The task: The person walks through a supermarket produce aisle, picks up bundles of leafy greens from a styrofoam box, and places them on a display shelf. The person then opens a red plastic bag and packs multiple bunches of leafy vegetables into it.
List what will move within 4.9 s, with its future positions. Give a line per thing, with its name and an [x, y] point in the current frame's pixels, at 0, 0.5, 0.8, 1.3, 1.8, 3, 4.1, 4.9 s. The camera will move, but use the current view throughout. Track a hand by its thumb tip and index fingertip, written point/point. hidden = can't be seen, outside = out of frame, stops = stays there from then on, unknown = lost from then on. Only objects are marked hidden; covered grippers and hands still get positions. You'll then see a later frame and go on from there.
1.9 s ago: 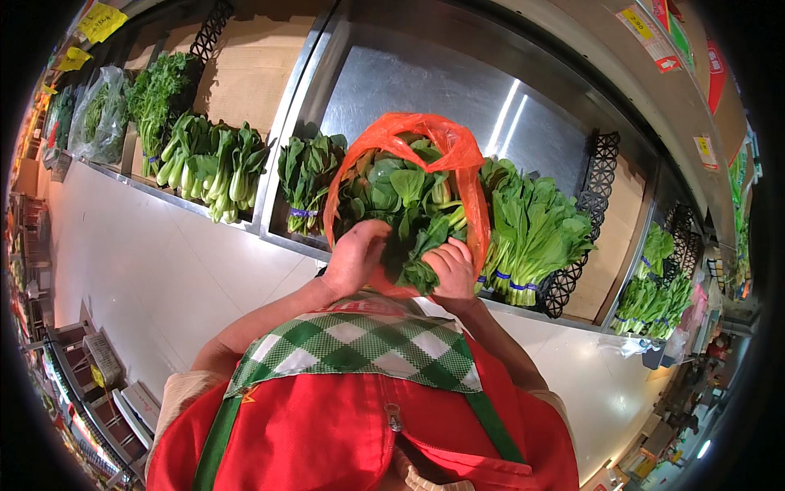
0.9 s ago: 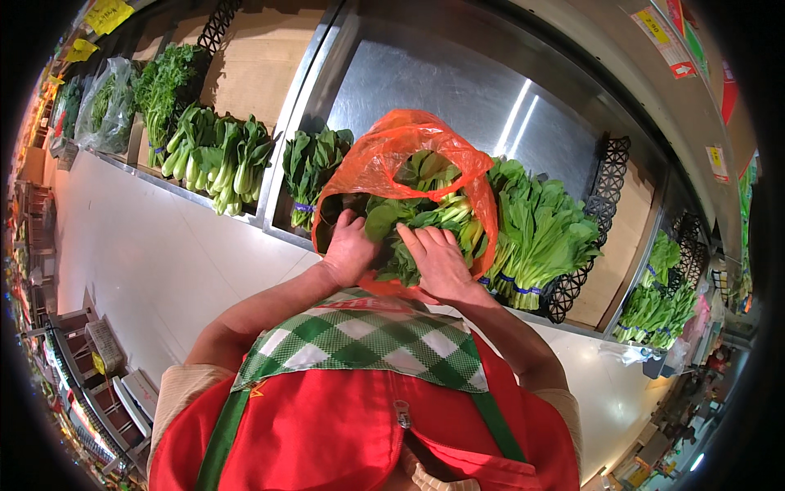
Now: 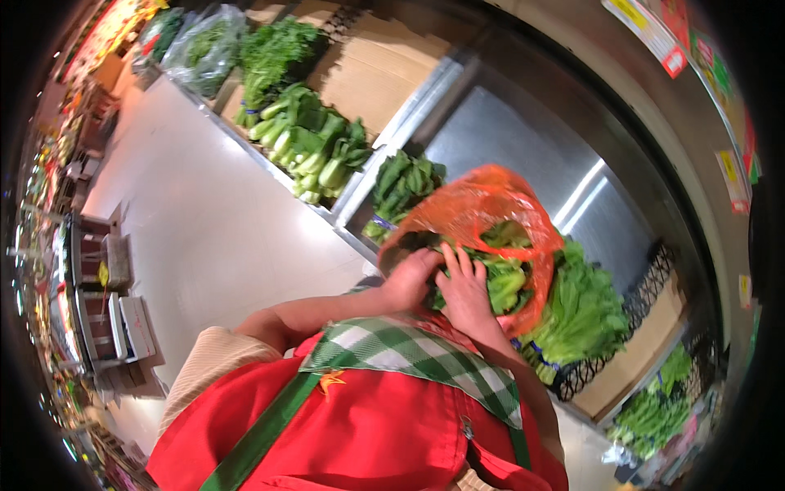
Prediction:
bok choy bunch: [472, 273] [483, 284] [480, 289] [497, 268] [427, 64] [358, 107] [350, 91] [350, 91]
bok choy bunch: hidden hidden hidden hidden hidden hidden [449, 247] [450, 221]
left hand: [432, 277]/[441, 262] [442, 250]/[453, 233] [423, 260]/[453, 239] [438, 206]/[478, 191] [348, 23]/[385, 21] [346, 123]/[354, 93] [459, 260]/[479, 246] [467, 228]/[475, 226]
right hand: [447, 293]/[442, 278] [484, 319]/[475, 307] [506, 323]/[500, 302] [536, 293]/[563, 251] [425, 31]/[443, 8] [382, 148]/[387, 141] [442, 270]/[465, 260] [495, 249]/[531, 249]

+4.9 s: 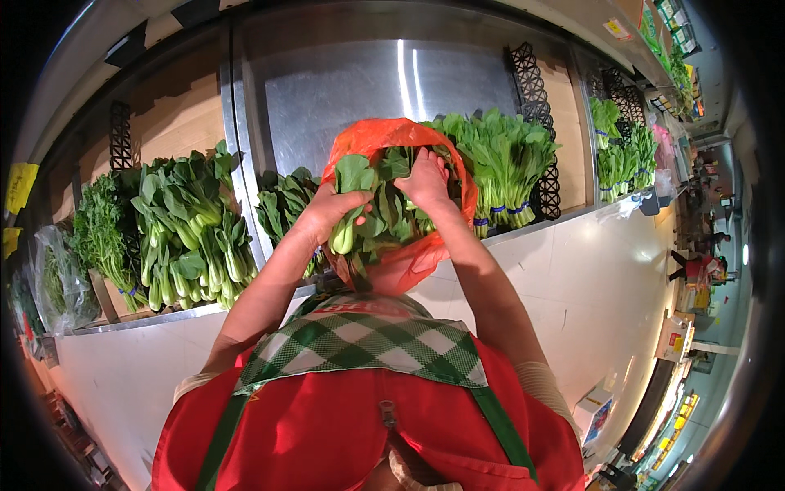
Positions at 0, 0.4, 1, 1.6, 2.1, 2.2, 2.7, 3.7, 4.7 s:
bok choy bunch: [350, 203] [392, 201] [431, 210] [194, 245] [105, 241] [106, 230] [149, 246] [186, 202] [194, 187]
left hand: [367, 193]/[369, 185] [354, 216]/[370, 195] [384, 197]/[395, 172] [295, 246]/[251, 186] [101, 242]/[113, 223] [79, 243]/[91, 217] [154, 250]/[165, 233] [175, 177]/[138, 178] [339, 195]/[361, 156]
right hand: [398, 182]/[422, 154] [433, 187]/[428, 176] [479, 250]/[447, 229] [295, 261]/[293, 186] [183, 274]/[153, 234] [186, 257]/[164, 225] [216, 242]/[206, 211] [270, 245]/[258, 217] [395, 189]/[409, 161]

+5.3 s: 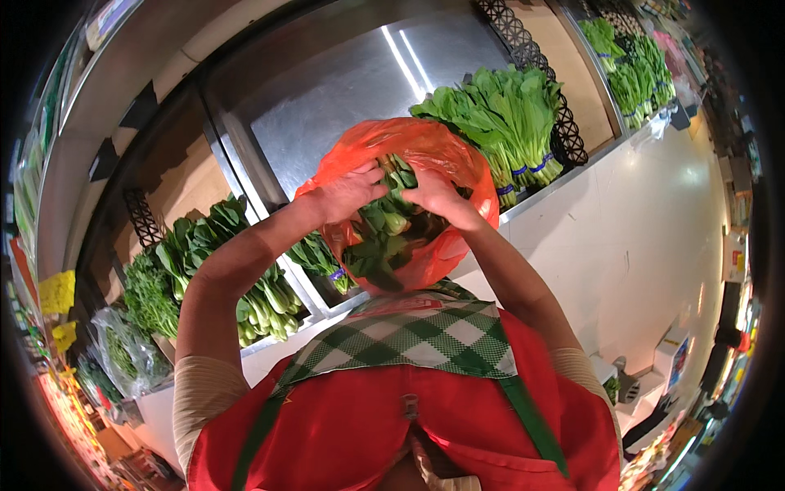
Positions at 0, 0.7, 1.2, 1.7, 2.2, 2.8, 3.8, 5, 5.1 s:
bok choy bunch: [390, 203] [390, 218] [383, 221] [404, 203] [183, 207] [214, 172] [206, 180] stops
bok choy bunch: hidden hidden hidden hidden hidden [403, 218] [398, 226] [418, 208] [435, 201]
left hand: [356, 198]/[379, 187] [357, 211]/[399, 197] [349, 211]/[391, 200] [392, 219]/[388, 166] [165, 213]/[181, 199] [195, 174]/[170, 180] [361, 249]/[372, 238] [345, 227]/[354, 201] [361, 238]/[362, 198]
right hand: [403, 190]/[404, 150] [421, 219]/[424, 201] [402, 235]/[402, 216] [443, 206]/[420, 198] [430, 226]/[419, 217] [425, 244]/[420, 229] [411, 260]/[398, 232] [409, 235]/[408, 214] [430, 217]/[429, 197]

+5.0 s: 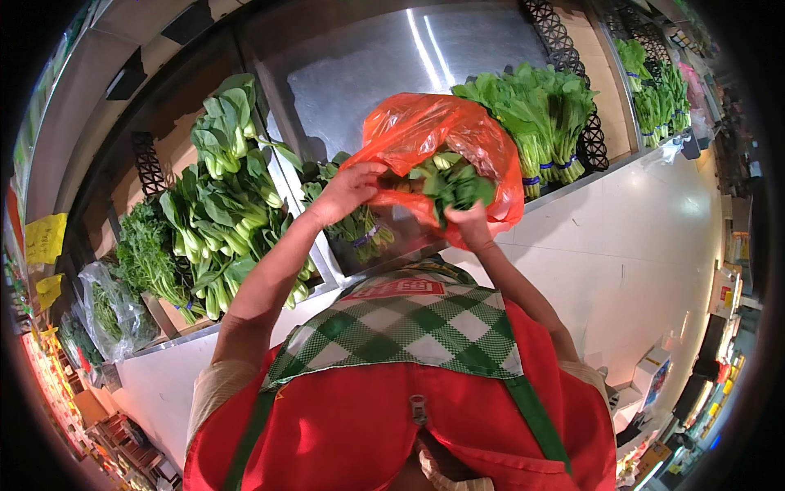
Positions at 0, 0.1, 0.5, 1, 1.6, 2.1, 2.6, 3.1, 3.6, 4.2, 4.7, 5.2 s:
red plastic bag: [439, 160] [437, 159] [448, 159] [442, 169] [421, 166] [412, 171] [439, 179] [449, 141] [459, 131] [471, 113] stops
bok choy bunch: [451, 184] [471, 179] [382, 192] [354, 214] [309, 238] [148, 166] [190, 136] [180, 160] stops
bok choy bunch: hidden hidden hidden hidden hidden hidden hidden hidden [460, 134] [462, 91] [360, 133] [330, 140]
left hand: [374, 193]/[386, 168] [393, 206]/[396, 166] [404, 215]/[396, 184] [322, 200]/[355, 192] [279, 225]/[310, 205] [147, 164]/[161, 163] [206, 142]/[196, 131] [389, 104]/[381, 75] [395, 101]/[379, 69] [431, 158]/[428, 131] [383, 155]/[383, 143] [354, 170]/[353, 149]
right hand: [436, 210]/[438, 190] [462, 194]/[463, 175] [387, 225]/[389, 169] [448, 196]/[456, 174] [330, 213]/[298, 195] [405, 217]/[396, 191] [476, 161]/[477, 152] [480, 150]/[487, 128] [468, 152]/[478, 128] [453, 97]/[459, 79] [427, 152]/[436, 126] [408, 155]/[404, 135]

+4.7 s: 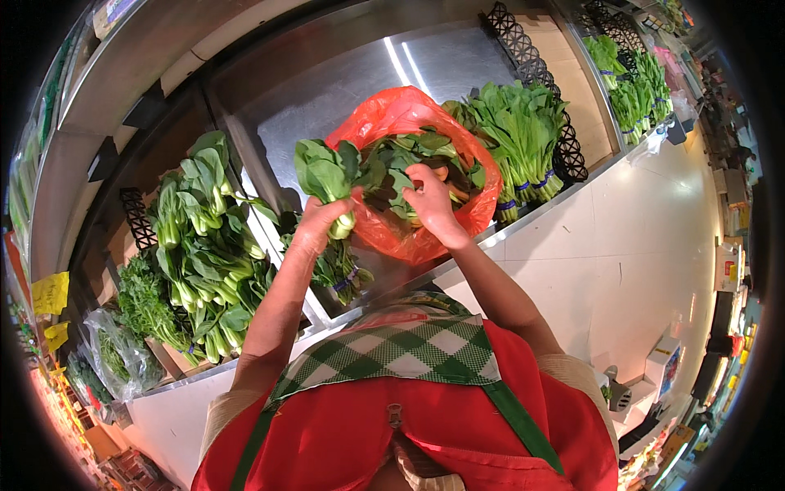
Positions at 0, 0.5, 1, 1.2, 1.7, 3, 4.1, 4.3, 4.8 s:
red plastic bag: [413, 172] [413, 172] [413, 172] [413, 172] [413, 172] [413, 172] [409, 198] [402, 206] [396, 207]
bok choy bunch: [329, 182] [299, 194] [354, 202] [320, 180] [394, 213] [233, 252] [158, 201] stops
left hand: [352, 202]/[352, 189] [323, 222]/[321, 200] [356, 224]/[354, 195] [337, 209]/[340, 184] [377, 243]/[391, 175] [213, 280]/[233, 240] [321, 228]/[332, 214] [362, 245]/[367, 242] [356, 214]/[351, 197]
right hand: [396, 192]/[403, 164] [381, 193]/[375, 174] [383, 232]/[382, 203] [372, 236]/[378, 202] [381, 203]/[377, 181] [254, 279]/[224, 236] [414, 233]/[412, 221] [440, 261]/[442, 249] [423, 246]/[414, 227]

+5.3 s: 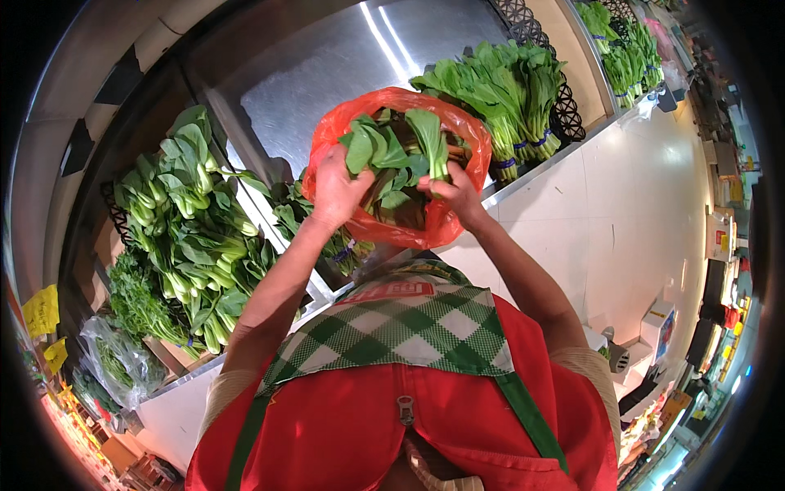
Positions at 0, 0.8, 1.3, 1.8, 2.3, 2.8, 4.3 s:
bok choy bunch: [392, 150] [398, 193] [332, 212] [286, 239] [165, 176] [158, 189] [158, 189]
bok choy bunch: hidden hidden [402, 170] [402, 170] [402, 170] [402, 170] [400, 188]
left hand: [368, 174]/[359, 157] [391, 211]/[394, 191] [354, 220]/[367, 207] [296, 258]/[302, 242] [162, 175]/[151, 185] [193, 169]/[189, 154] [370, 172]/[376, 164]
right hand: [429, 188]/[431, 176] [417, 211]/[414, 193] [361, 245]/[355, 195] [413, 162]/[398, 128] [419, 154]/[398, 118] [412, 155]/[400, 127] [397, 137]/[390, 124]

